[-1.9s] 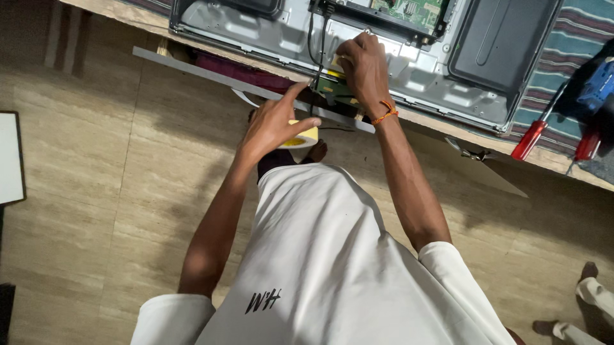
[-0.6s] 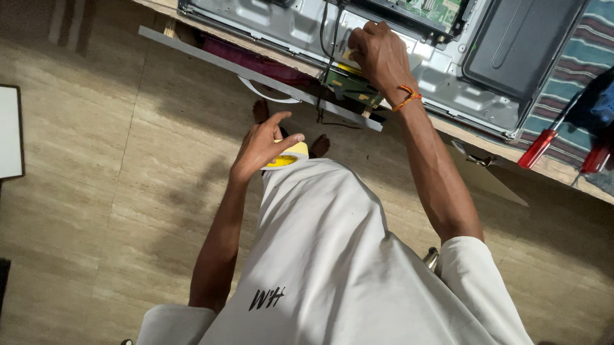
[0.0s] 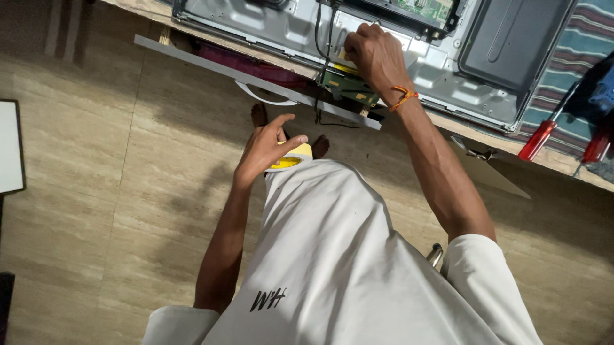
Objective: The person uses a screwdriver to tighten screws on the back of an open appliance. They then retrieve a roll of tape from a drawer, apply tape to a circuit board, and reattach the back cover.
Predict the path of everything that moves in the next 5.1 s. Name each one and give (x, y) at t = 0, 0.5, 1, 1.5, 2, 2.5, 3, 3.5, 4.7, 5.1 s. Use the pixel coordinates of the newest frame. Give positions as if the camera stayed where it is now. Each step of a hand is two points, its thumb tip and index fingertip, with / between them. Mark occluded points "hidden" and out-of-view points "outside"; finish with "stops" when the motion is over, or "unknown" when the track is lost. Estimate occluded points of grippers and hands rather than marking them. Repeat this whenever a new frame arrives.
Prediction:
yellow tape roll: (290, 158) (293, 155) (296, 155) (297, 156) (296, 153) (345, 151) (385, 176) (429, 175) (607, 97) (607, 97)
yellow tape backing strip: (343, 55) (343, 54) (344, 55) (360, 64) (378, 74) (378, 121) (378, 173) (411, 184) (337, 133) (342, 127)
left hand: (306, 141)/(292, 117) (308, 139)/(295, 115) (309, 140)/(295, 116) (310, 141)/(297, 117) (306, 134)/(295, 115) (340, 136)/(336, 120) (364, 150)/(363, 144) (377, 132)/(377, 115) (341, 138)/(342, 121) (335, 127)/(337, 117)
right hand: (350, 50)/(353, 49) (348, 51)/(352, 48) (352, 51)/(356, 52) (350, 47)/(355, 47) (400, 82)/(405, 81) (361, 81)/(367, 65) (366, 184)/(368, 164) (390, 196)/(407, 175) (344, 138)/(344, 133) (343, 140)/(342, 132)

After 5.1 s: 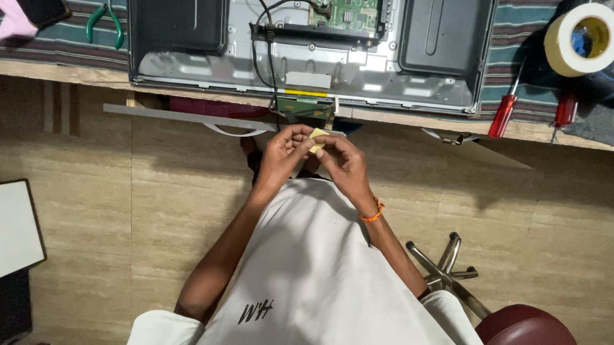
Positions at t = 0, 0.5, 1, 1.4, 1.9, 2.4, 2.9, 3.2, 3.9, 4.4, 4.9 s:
yellow tape backing strip: (318, 140) (317, 149) (318, 153) (318, 147) (319, 142) (321, 149) (323, 155) (323, 157) (345, 170) hidden hidden
left hand: (310, 142)/(310, 132) (312, 144)/(312, 138) (316, 151)/(312, 148) (309, 141)/(307, 142) (314, 145)/(318, 145) (316, 146)/(318, 148) (320, 158)/(317, 155) (318, 155)/(319, 150) (316, 170)/(313, 168) (288, 166)/(286, 165) (272, 120)/(267, 119)
right hand: (323, 151)/(320, 144) (319, 149)/(327, 131) (323, 151)/(325, 146) (337, 143)/(336, 134) (328, 141)/(328, 137) (328, 147)/(325, 137) (328, 155)/(330, 151) (354, 144)/(351, 141) (349, 168)/(350, 171) (355, 144)/(355, 141) (348, 129)/(352, 118)

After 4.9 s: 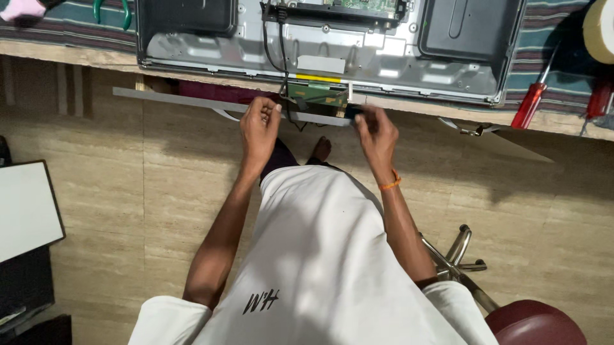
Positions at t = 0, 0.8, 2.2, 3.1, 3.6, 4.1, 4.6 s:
small green circuit board: (318, 95) (318, 95) (318, 74) (317, 62) stops
black cable with white connector: (269, 58) (257, 73) (251, 60) stops
left hand: (280, 107)/(274, 106) (297, 107)/(288, 104) (284, 73)/(280, 54) (290, 58)/(285, 50) stops
right hand: (357, 118)/(362, 107) (343, 117)/(351, 104) (352, 77)/(356, 74) (347, 61)/(357, 61) stops

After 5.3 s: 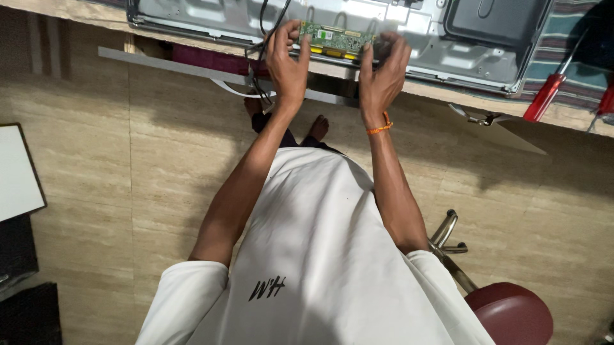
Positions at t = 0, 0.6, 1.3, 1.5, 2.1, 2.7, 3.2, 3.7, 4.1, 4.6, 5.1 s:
black cable with white connector: (262, 36) (262, 36) (262, 36) (264, 52) (238, 49) (239, 23) (212, 18) outside outside (266, 7) outside
left hand: (311, 39)/(298, 24) (330, 42)/(301, 9) (298, 85)/(286, 68) (240, 68)/(239, 66) (224, 30)/(230, 42) (231, 5)/(240, 15) (237, 25)/(256, 34) (241, 17)/(249, 14) (270, 12)/(273, 14) (267, 12)/(273, 25) (320, 22)/(320, 8)
right hand: (364, 45)/(384, 37) (345, 42)/(385, 12) (373, 72)/(386, 64) (367, 97)/(369, 95) (324, 109)/(325, 99) (310, 68)/(308, 49) (285, 58)/(297, 33) (306, 66)/(308, 57) (305, 42)/(301, 19) (334, 16)/(329, 10) (367, 13)/(364, 7)

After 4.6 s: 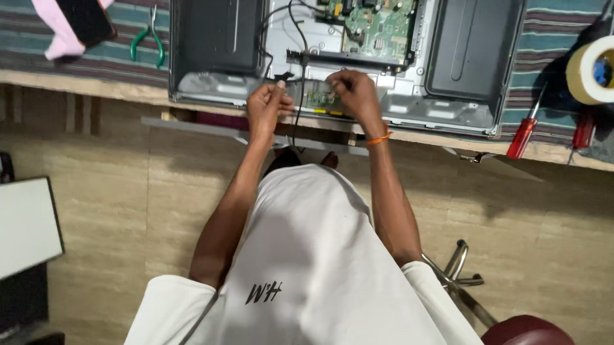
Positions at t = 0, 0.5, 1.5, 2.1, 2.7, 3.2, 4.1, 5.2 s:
black cable with white connector: (281, 78) (301, 71) (307, 87) (301, 80) (298, 79) (325, 71) stops
left hand: (282, 81)/(286, 89) (324, 89)/(323, 79) (301, 90)/(292, 88) (291, 77)/(288, 70) (323, 93)/(323, 81) (321, 85)/(332, 77) (323, 78)/(333, 72) (333, 79)/(335, 74)
right hand: (334, 81)/(329, 77) (359, 80)/(356, 77) (356, 74)/(358, 70) (354, 77)/(356, 71) (349, 76)/(352, 73) (347, 75)/(351, 73) (347, 72)/(352, 70) (354, 75)/(357, 72)

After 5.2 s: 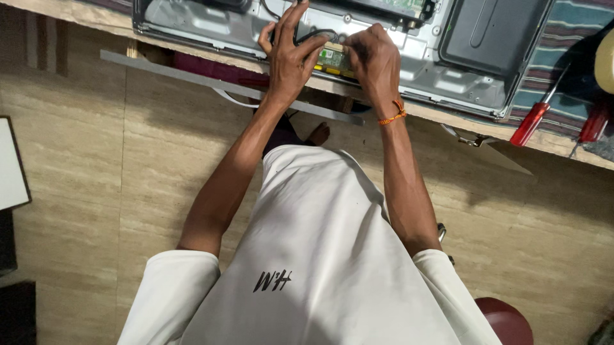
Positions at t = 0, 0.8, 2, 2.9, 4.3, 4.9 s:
black cable with white connector: (319, 33) (327, 33) (284, 39) (286, 38) (275, 52) (275, 52)
thin black wire: (292, 65) (292, 65) (292, 65) (292, 65) (284, 71) (280, 74)
left hand: (324, 48)/(327, 42) (325, 51)/(325, 46) (284, 47)/(279, 41) (286, 43)/(279, 35) (266, 102)/(266, 111) (283, 123)/(277, 123)
right hand: (348, 45)/(351, 42) (348, 49)/(349, 44) (357, 119)/(356, 112) (344, 120)/(343, 112) (366, 166)/(358, 156) (360, 154)/(353, 144)

